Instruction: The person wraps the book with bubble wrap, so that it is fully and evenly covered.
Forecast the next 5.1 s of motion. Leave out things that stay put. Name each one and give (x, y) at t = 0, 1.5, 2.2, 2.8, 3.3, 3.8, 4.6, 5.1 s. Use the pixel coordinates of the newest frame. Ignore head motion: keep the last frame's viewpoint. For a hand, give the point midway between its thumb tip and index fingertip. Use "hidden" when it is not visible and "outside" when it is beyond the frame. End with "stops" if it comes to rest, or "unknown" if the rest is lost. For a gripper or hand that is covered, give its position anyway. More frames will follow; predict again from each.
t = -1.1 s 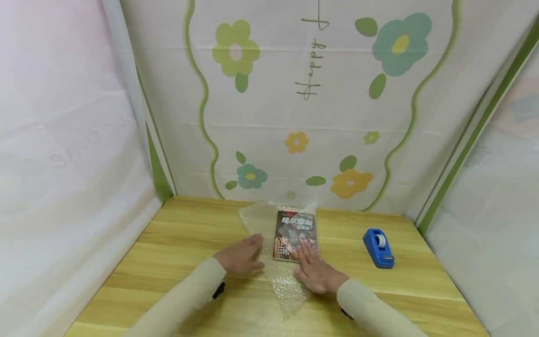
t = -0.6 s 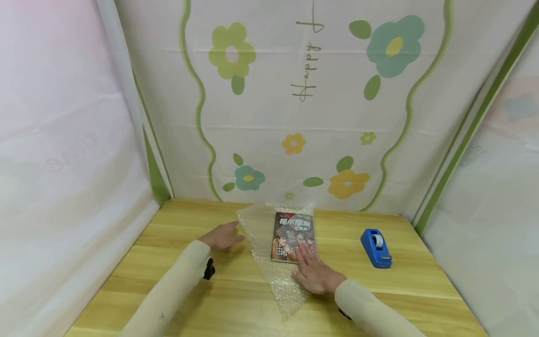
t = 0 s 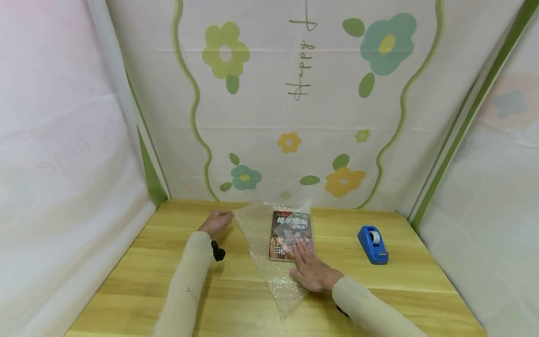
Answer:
clear bubble wrap sheet: (278, 251) (280, 251) (286, 251) (288, 250) (289, 251) stops
left hand: (231, 219) (248, 214) (261, 208) (275, 212) (281, 216) (282, 219) (288, 224) (292, 240)

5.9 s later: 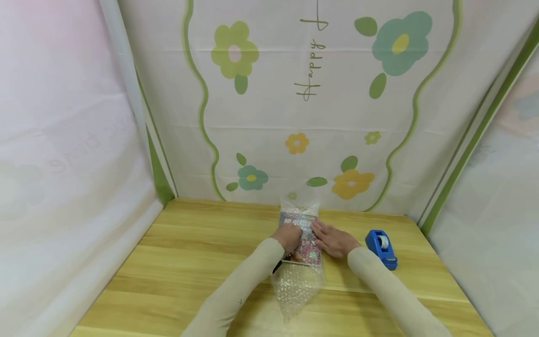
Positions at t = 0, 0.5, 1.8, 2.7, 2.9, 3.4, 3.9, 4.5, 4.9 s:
clear bubble wrap sheet: (298, 255) (297, 255) (299, 254) (299, 253) (299, 251) (298, 244) (299, 239) stops
left hand: (299, 242) (296, 238) (282, 286) (300, 304) (300, 299) (303, 283) (301, 265) (299, 239) (296, 229)

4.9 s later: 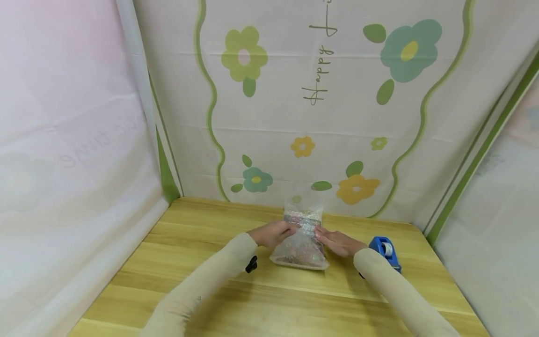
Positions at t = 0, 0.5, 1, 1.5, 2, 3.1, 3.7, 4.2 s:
left hand: (299, 232) (300, 229) (300, 231) (299, 233) (299, 234) (292, 255) (297, 271) (298, 271)

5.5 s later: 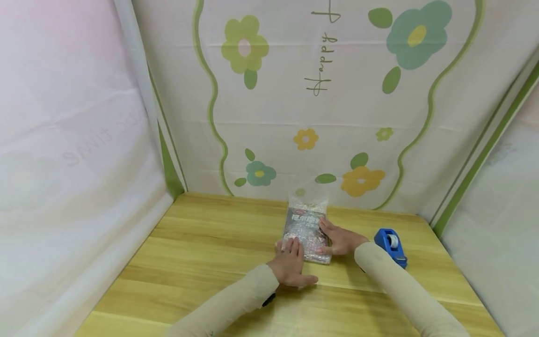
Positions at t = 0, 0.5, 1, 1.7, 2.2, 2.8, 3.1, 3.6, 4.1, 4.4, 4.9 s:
right hand: (320, 237) (319, 237) (320, 237) (319, 236) (319, 230) (324, 210) (328, 205) (330, 205) (327, 210) (326, 204) (321, 197)

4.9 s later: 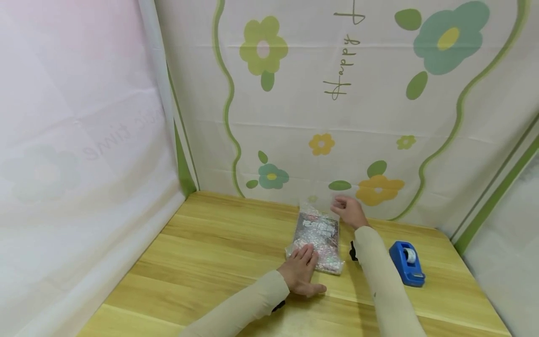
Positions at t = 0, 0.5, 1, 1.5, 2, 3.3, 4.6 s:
right hand: (334, 204) (323, 202) (322, 211) (321, 223) (321, 233) (320, 246) (319, 252)

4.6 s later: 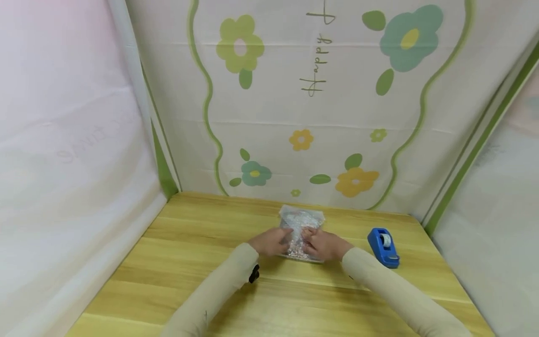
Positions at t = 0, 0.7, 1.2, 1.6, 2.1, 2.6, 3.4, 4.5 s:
right hand: (303, 243) (304, 244) (304, 244) (304, 241) (314, 236) (348, 238) (394, 248) (396, 259)

